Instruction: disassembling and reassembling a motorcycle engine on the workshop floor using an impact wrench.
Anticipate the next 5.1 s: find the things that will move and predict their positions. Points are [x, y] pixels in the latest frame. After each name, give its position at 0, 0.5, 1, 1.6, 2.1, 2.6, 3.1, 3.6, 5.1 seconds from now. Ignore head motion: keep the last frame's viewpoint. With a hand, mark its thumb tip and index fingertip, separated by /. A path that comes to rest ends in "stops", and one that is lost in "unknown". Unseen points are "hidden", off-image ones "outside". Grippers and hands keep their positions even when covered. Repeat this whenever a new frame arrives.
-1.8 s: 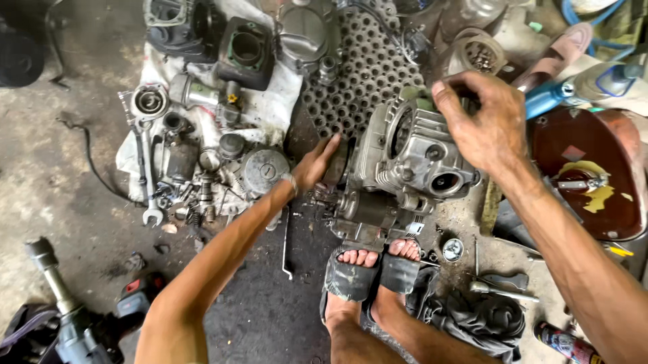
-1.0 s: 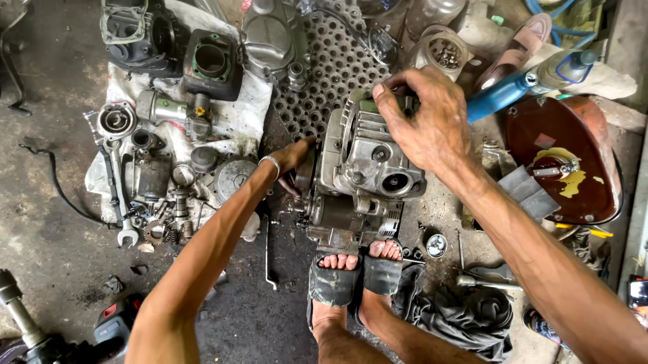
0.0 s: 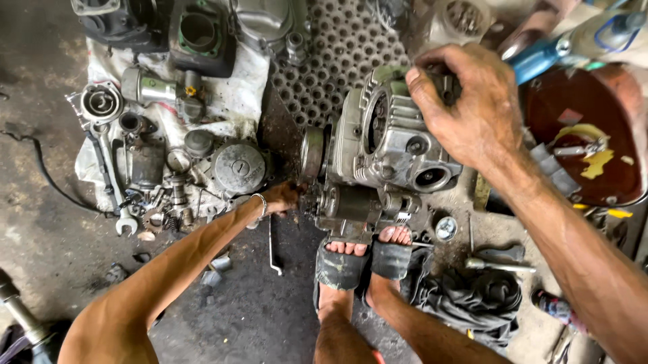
motorcycle engine: [385, 154] [387, 157] [397, 161] [386, 166] [380, 162] [376, 163] [370, 164] [368, 163] [383, 162]
left hand: [298, 196]/[305, 186] [301, 190]/[302, 187] [296, 182]/[291, 200] [318, 136]/[315, 117] [306, 151]/[304, 117] [294, 201]/[294, 187] [311, 215]/[306, 198] [283, 182]/[289, 161] [299, 195]/[301, 186]
right hand: [412, 75]/[420, 67] [405, 81]/[420, 74] [402, 80]/[418, 79] [399, 81]/[412, 73] [409, 77]/[419, 75] [412, 71]/[422, 78] [407, 69]/[415, 69] [413, 69]/[416, 69] [405, 83]/[417, 77]

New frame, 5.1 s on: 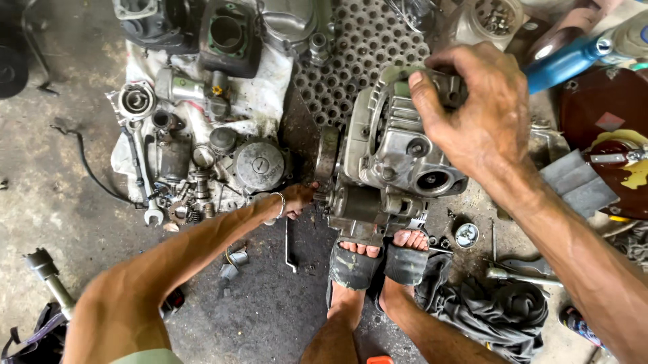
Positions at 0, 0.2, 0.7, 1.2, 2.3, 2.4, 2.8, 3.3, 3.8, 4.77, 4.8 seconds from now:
motorcycle engine: [395, 157] [394, 157] [383, 162] [385, 162] [386, 161] [387, 160] [381, 163] [382, 160] [385, 159] stops
left hand: [314, 191]/[317, 182] [316, 188]/[314, 203] [319, 223]/[320, 196] [323, 219]/[318, 191] [322, 136]/[327, 129] [326, 161]/[322, 124] [328, 141]/[331, 118] [322, 127]/[329, 134] [335, 145]/[334, 116] [316, 185]/[316, 201] [316, 185]/[317, 198]
right hand: [420, 75]/[433, 70] [419, 78]/[432, 70] [423, 72]/[431, 70] [423, 73]/[428, 70] [433, 65]/[448, 52] [434, 66]/[449, 47] [431, 61]/[450, 20] [435, 53]/[458, 24] [429, 58]/[452, 33] [423, 65]/[440, 49] [421, 67]/[439, 52]

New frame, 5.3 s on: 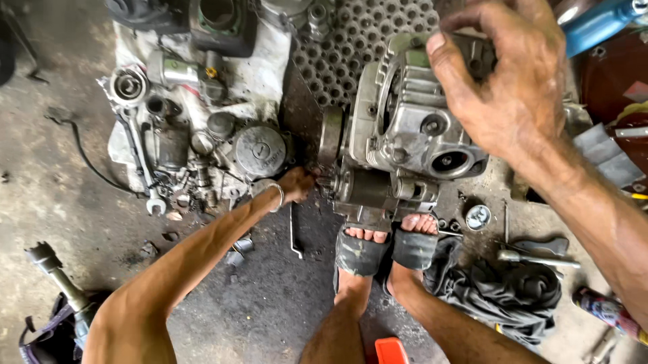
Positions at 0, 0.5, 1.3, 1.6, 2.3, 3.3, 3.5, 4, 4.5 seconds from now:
motorcycle engine: [403, 136] [394, 135] [396, 137] [393, 138] [393, 135] [395, 139] [398, 149] [409, 363] [409, 363]
left hand: [319, 173]/[322, 188] [317, 181]/[323, 166] [322, 179]/[320, 174] [320, 182]/[319, 177] [312, 180]/[314, 171] [268, 198]/[295, 200] [165, 227]/[240, 213] unknown
right hand: [439, 41]/[452, 32] [431, 42]/[436, 34] [437, 43]/[440, 42] [433, 46]/[437, 46] [435, 42]/[438, 43] [434, 35]/[444, 42] [445, 27]/[467, 21] unknown

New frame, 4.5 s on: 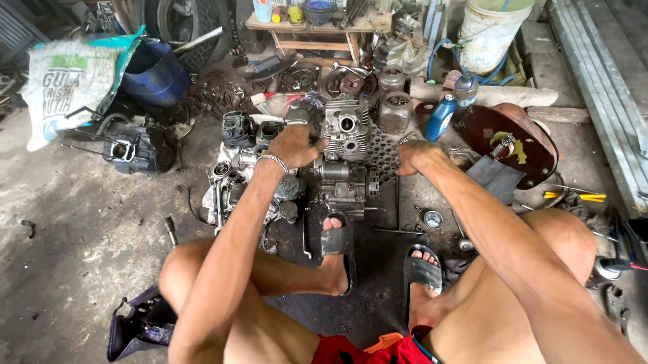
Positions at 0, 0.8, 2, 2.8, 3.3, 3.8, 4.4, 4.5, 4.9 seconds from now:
motorcycle engine: [346, 160] [355, 151] [337, 143] [328, 126] [331, 129] [327, 119] [325, 122] [326, 122] [328, 117]
round metal engine flywheel: hidden hidden [311, 173] [325, 162] [332, 176] [324, 164] [321, 163] [324, 166] [323, 159]
left hand: [328, 144]/[315, 146] [347, 128]/[344, 133] [299, 156]/[300, 162] [322, 148]/[325, 147] [332, 165]/[330, 166] [324, 161]/[325, 150] [320, 148]/[325, 148] stops
right hand: [398, 176]/[412, 165] [371, 155]/[376, 151] [335, 107]/[339, 96] [335, 111]/[334, 93] [336, 112]/[334, 91] [334, 107]/[332, 94] stops

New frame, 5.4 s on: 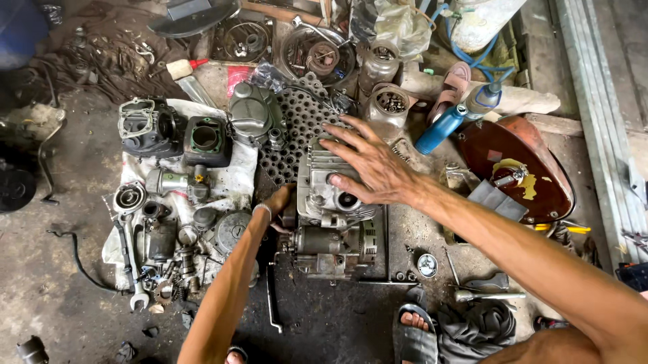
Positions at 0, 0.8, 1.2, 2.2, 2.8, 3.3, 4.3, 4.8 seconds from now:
motorcycle engine: [334, 208] [355, 212] [353, 212] [350, 212] [349, 214] [346, 217] [340, 216] [339, 218]
left hand: [304, 186]/[301, 193] [365, 208]/[356, 208] [357, 201]/[355, 205] [300, 187]/[296, 185] [300, 198]/[298, 185] [296, 197]/[294, 185] [294, 199]/[289, 190] [296, 195]/[294, 192]
right hand: [333, 178]/[318, 144] [349, 125]/[344, 132] [354, 131]/[347, 138] [348, 132]/[354, 144] [352, 129]/[358, 141] [345, 159]/[349, 148] [354, 208]/[341, 157] [359, 211]/[347, 157]

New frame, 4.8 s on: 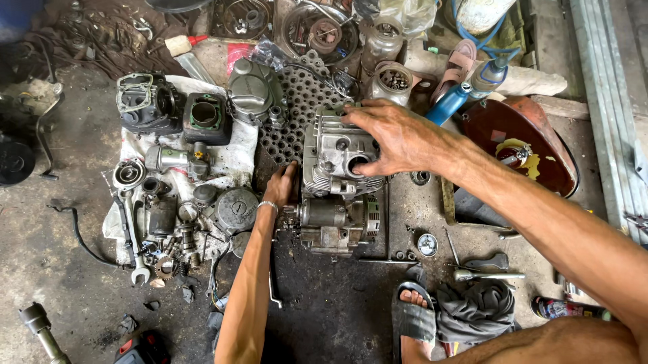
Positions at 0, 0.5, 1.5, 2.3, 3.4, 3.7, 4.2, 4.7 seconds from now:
motorcycle engine: [339, 182] [341, 181] [336, 181] [335, 184] [343, 183] [341, 182] [340, 182] [347, 194]
left hand: [296, 168]/[294, 167] [296, 176]/[295, 167] [304, 159]/[295, 167] [294, 163]/[292, 162] [307, 166]/[299, 165] [301, 160]/[291, 165] [302, 162]/[290, 168] [283, 161]/[277, 172]
right hand: [359, 175]/[348, 120] [362, 171]/[350, 121] [360, 174]/[348, 127] [354, 177]/[341, 95] [367, 176]/[338, 97] [367, 174]/[338, 98] stops

